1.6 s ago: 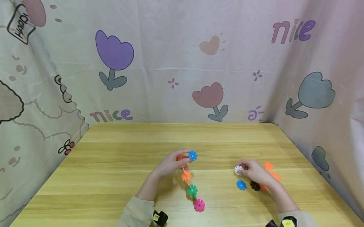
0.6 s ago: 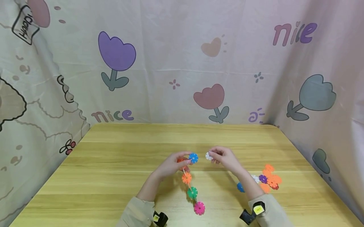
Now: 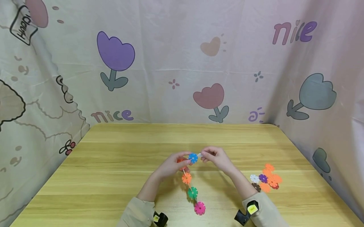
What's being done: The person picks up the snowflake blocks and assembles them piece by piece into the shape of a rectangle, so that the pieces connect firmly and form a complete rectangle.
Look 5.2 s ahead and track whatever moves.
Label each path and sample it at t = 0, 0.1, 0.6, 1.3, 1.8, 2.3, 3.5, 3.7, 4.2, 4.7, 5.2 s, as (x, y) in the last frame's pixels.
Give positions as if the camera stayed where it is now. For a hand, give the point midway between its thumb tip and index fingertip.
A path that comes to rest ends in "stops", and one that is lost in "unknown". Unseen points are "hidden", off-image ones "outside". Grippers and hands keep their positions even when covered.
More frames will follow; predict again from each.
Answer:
chain of linked snowflake blocks: (187, 179) (187, 179) (187, 177) (187, 178) (186, 178) (186, 179) (180, 181) stops
white snowflake block: (200, 155) (200, 155) (197, 153) (198, 153) (197, 154) (197, 156) (193, 157) stops
right hand: (197, 155) (198, 155) (195, 152) (194, 152) (192, 153) (194, 155) (211, 160) (219, 162) (237, 170) (237, 187) (236, 186)

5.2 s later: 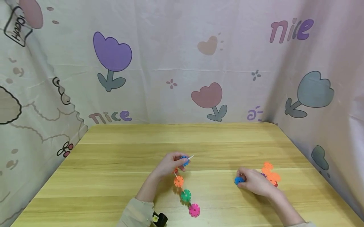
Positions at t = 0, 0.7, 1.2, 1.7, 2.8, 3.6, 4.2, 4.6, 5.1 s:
chain of linked snowflake blocks: (179, 182) (178, 181) (179, 181) (180, 182) (178, 182) (178, 183) (184, 189) (185, 187) (186, 182)
white snowflake block: (191, 157) (191, 156) (191, 157) (192, 157) (191, 158) (189, 158) (185, 160) (183, 159) (179, 156)
blue snowflake block: (239, 181) (221, 167) (212, 154) (201, 153) (196, 154) (193, 153) (187, 155) (184, 154) (180, 151)
left hand: (185, 161) (184, 161) (185, 161) (186, 160) (186, 161) (186, 160) (183, 157) (181, 156) (177, 153)
right hand: (235, 185) (218, 169) (207, 156) (197, 154) (193, 156) (190, 155) (186, 156) (194, 154) (219, 162)

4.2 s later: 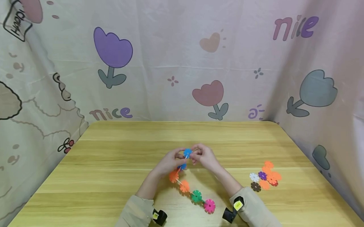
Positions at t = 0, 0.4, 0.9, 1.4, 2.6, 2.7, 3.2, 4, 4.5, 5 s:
chain of linked snowflake blocks: (184, 187) (185, 185) (186, 180) (186, 181) (187, 182) (188, 183) (189, 182) (190, 183) (193, 184) (193, 185)
blue snowflake block: (188, 153) (185, 152) (181, 149) (182, 149) (184, 151) (184, 151) (182, 151) (183, 151) stops
white snowflake block: (254, 177) (254, 177) (254, 177) (254, 177) (250, 173) (247, 171) (224, 159) (196, 153) (192, 153) (191, 154)
right hand: (187, 154) (194, 152) (220, 160) (248, 169) (247, 174) (243, 171) (219, 159) (194, 152) (190, 154) (189, 155)

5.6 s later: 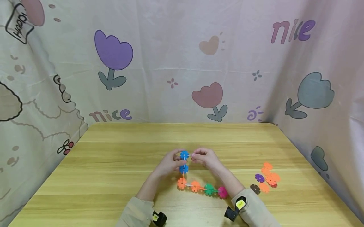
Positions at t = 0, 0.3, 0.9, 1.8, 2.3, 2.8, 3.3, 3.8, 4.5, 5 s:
right hand: (188, 157) (189, 158) (187, 159) (186, 158) (187, 158) (188, 158) (208, 159) (239, 161) (258, 176) (257, 181)

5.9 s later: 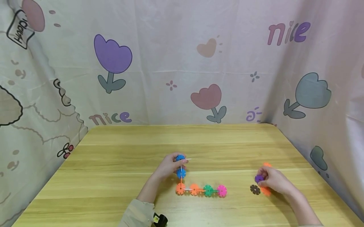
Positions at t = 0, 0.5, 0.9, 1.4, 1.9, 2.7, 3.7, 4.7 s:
purple snowflake block: (259, 179) (249, 169) (234, 160) (214, 154) (198, 157) (194, 159) (192, 158) (191, 161)
right hand: (257, 183) (245, 172) (230, 161) (210, 157) (195, 160) (189, 161) stops

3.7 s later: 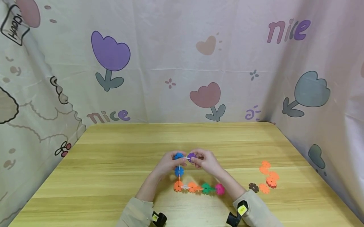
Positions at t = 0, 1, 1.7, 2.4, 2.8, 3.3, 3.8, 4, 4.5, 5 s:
brown snowflake block: (254, 187) (254, 187) (254, 187) (254, 187) (254, 187) (253, 186) (247, 179) (241, 172) (225, 159) (208, 154)
right hand: (187, 159) (188, 161) (208, 161) (251, 164) (251, 180) (250, 190) (243, 180) (237, 175) (221, 160) (205, 156)

